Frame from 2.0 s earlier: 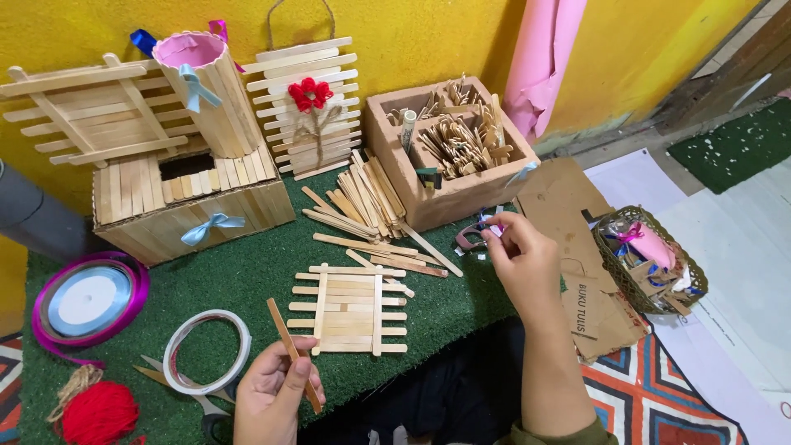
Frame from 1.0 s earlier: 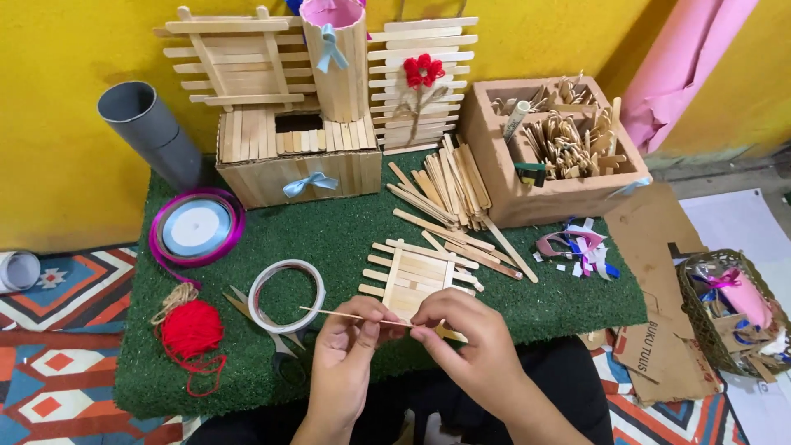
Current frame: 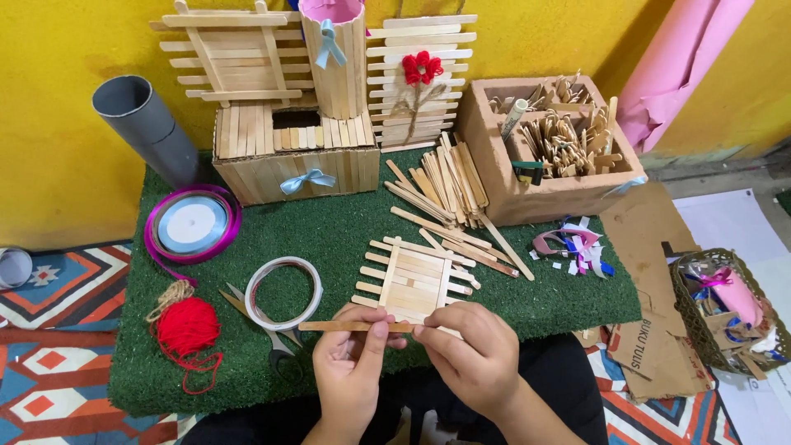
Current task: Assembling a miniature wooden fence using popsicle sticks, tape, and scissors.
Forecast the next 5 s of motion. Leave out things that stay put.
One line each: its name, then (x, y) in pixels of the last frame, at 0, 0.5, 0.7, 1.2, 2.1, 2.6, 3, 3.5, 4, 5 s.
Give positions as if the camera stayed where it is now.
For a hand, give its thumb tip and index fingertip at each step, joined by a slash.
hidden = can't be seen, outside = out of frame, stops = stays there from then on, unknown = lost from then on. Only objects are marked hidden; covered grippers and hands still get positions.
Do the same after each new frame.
dark brown popsicle stick: (356, 326) (287, 317) (289, 305) (348, 300) (408, 283) (397, 318) (374, 340) (372, 313) (398, 320) (385, 308)
left hand: (384, 327)/(386, 319) (315, 310)/(311, 293) (314, 303)/(306, 289) (373, 306)/(368, 291) (368, 312)/(349, 269) (364, 311)/(356, 295) (350, 309)/(342, 301) (379, 319)/(376, 306) (396, 338)/(401, 319) (388, 329)/(389, 309)
right hand: (419, 336)/(421, 332) (518, 290)/(517, 292) (607, 255)/(596, 272) (572, 261)/(602, 219) (435, 303)/(428, 290) (431, 341)/(425, 331) (391, 378)/(399, 367) (388, 353)/(391, 347) (395, 316)/(400, 301) (405, 289)/(392, 282)

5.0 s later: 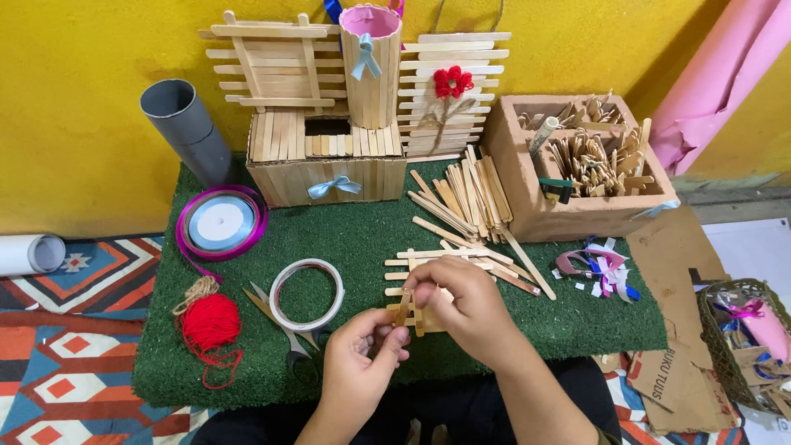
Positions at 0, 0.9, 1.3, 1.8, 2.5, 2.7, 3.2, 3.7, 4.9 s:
dark brown popsicle stick: (402, 316) (368, 316) (353, 307) (356, 304) (397, 323) (403, 327) (400, 319) (401, 323) (403, 325)
left hand: (403, 338)/(405, 318) (374, 317)/(370, 309) (348, 305)/(348, 295) (353, 304)/(359, 295) (390, 326)/(391, 320) (401, 330)/(399, 327) (392, 321)/(393, 316) (395, 323)/(400, 319) (394, 329)/(396, 325)
right hand: (424, 299)/(411, 291) (560, 250)/(560, 244) (621, 254)/(629, 246) (612, 254)/(611, 244) (442, 343)/(466, 317) (454, 326)/(461, 326) (452, 325)/(461, 306) (465, 310)/(463, 308) (470, 305)/(463, 303)

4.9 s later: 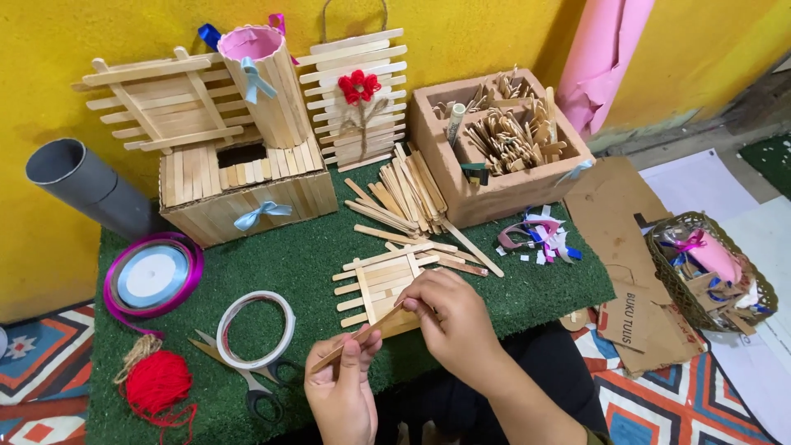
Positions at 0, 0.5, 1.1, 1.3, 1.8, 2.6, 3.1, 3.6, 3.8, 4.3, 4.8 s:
dark brown popsicle stick: (358, 337) (343, 342) (306, 337) (304, 339) (322, 338) (362, 212) stops
pale popsicle stick: hidden hidden hidden hidden hidden hidden hidden (379, 192) (320, 272) (321, 336) (327, 332)
small popsicle-stick fence panel: (391, 292) (391, 292) (391, 292) (391, 292) (391, 292) (385, 293) (376, 312) stops
left hand: (350, 344)/(353, 339) (337, 348)/(335, 341) (301, 343)/(300, 337) (303, 342)/(301, 336) (321, 343)/(319, 341) (399, 347)/(389, 322) (389, 357)/(374, 332) (313, 328)/(293, 302) (347, 340)/(318, 292) (350, 349)/(347, 334) (356, 346)/(351, 343)
right hand: (411, 306)/(404, 305) (428, 289)/(421, 302) (567, 231)/(570, 265) (541, 249)/(549, 229) (536, 253)/(545, 206) (405, 219)/(393, 189) (415, 204)/(416, 204) (399, 220)/(396, 212) (368, 315)/(361, 302) (357, 359)/(350, 348) (365, 354)/(360, 353)

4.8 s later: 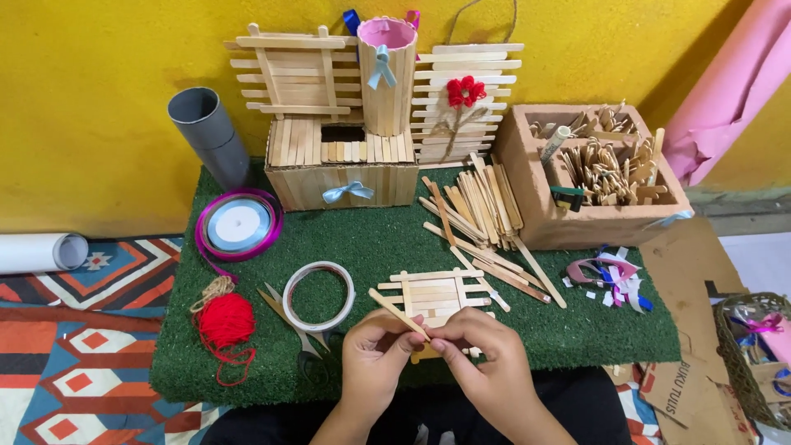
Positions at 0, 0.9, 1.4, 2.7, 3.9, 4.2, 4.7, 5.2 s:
pale popsicle stick: (402, 316) (419, 348) (440, 319) (446, 308) (442, 301) stops
white tape roll: (318, 295) (318, 295) (318, 295) (318, 295) (240, 303) (227, 308) (286, 306) (342, 315)
black-handled scissors: (302, 335) (302, 335) (302, 335) (302, 335) (302, 335) (299, 329) (393, 281) (395, 305)
thin tape backing strip: hidden (513, 297) (586, 265) (555, 293) stops
left hand: (423, 337)/(418, 333) (429, 351)/(432, 353) (411, 340)/(417, 345) (395, 326)/(404, 319) (229, 332)/(205, 285) (219, 348)/(175, 311) (284, 333)/(255, 281) (331, 335)/(328, 297)
right hand: (436, 347)/(430, 345) (580, 273)/(579, 268) (639, 278)/(635, 266) (488, 308)/(488, 293) (322, 376)/(327, 357) (320, 352)/(317, 319) (418, 320)/(397, 271) (408, 372)/(407, 306)

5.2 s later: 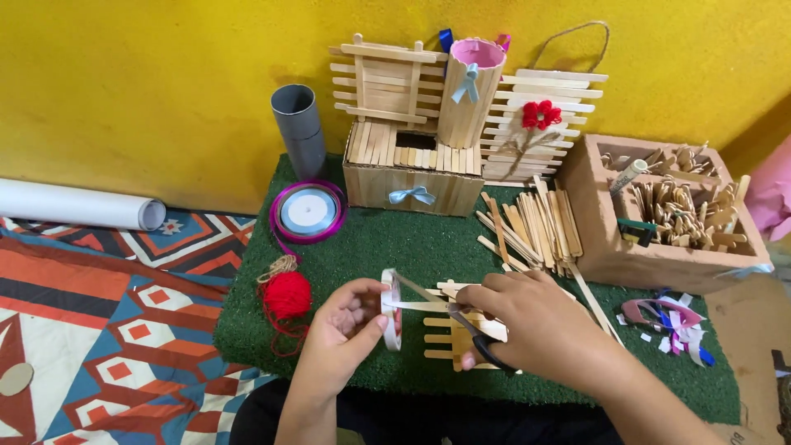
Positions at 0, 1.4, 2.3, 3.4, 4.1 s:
pale popsicle stick: (518, 305) (518, 305) (518, 305) (465, 326) (469, 366)
white tape roll: (392, 309) (385, 315) (393, 306) (379, 280) (379, 280)
black-handled scissors: (450, 308) (444, 291) (387, 317) stops
left hand: (386, 324)/(387, 288) (382, 337)/(380, 277) (385, 326)/(387, 284) (451, 333)/(451, 329) (464, 358)/(466, 345)
right hand: (455, 373)/(460, 310) (453, 324)/(455, 301) (400, 289)/(403, 286) (462, 350)/(478, 332) (479, 337)/(477, 336)

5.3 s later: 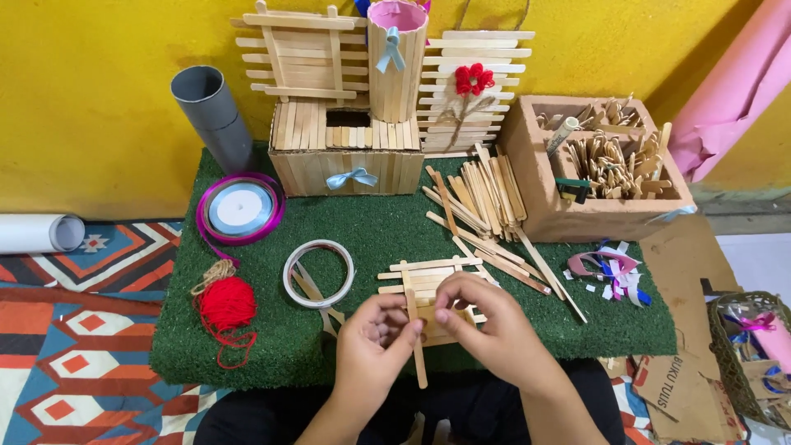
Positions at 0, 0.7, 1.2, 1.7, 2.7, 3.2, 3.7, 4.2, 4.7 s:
pale popsicle stick: (415, 336) (419, 345) (417, 342) (426, 364) (445, 295) (450, 296) (450, 296) hidden hidden
white tape roll: (318, 273) (318, 273) (318, 273) (318, 273) (320, 274) (266, 269) (277, 293) (332, 295) (343, 309)
black-handled scissors: (324, 311) (324, 311) (324, 311) (324, 311) (324, 311) (326, 305) (341, 293) (386, 283) (390, 294)
left hand: (421, 331)/(413, 304) (425, 337)/(425, 318) (420, 336)/(424, 315) (428, 347)/(422, 318) (350, 303)/(347, 260) (266, 296)/(248, 263) (276, 304)/(262, 269) (331, 311)/(328, 277) (349, 329)/(350, 292)
right hand: (437, 318)/(439, 316) (428, 314)/(427, 314) (426, 315)/(431, 309) (426, 326)/(418, 319) (455, 307)/(456, 300) (329, 345)/(331, 301) (366, 324)/(347, 296) (408, 347)/(398, 281) (427, 309)/(403, 293)

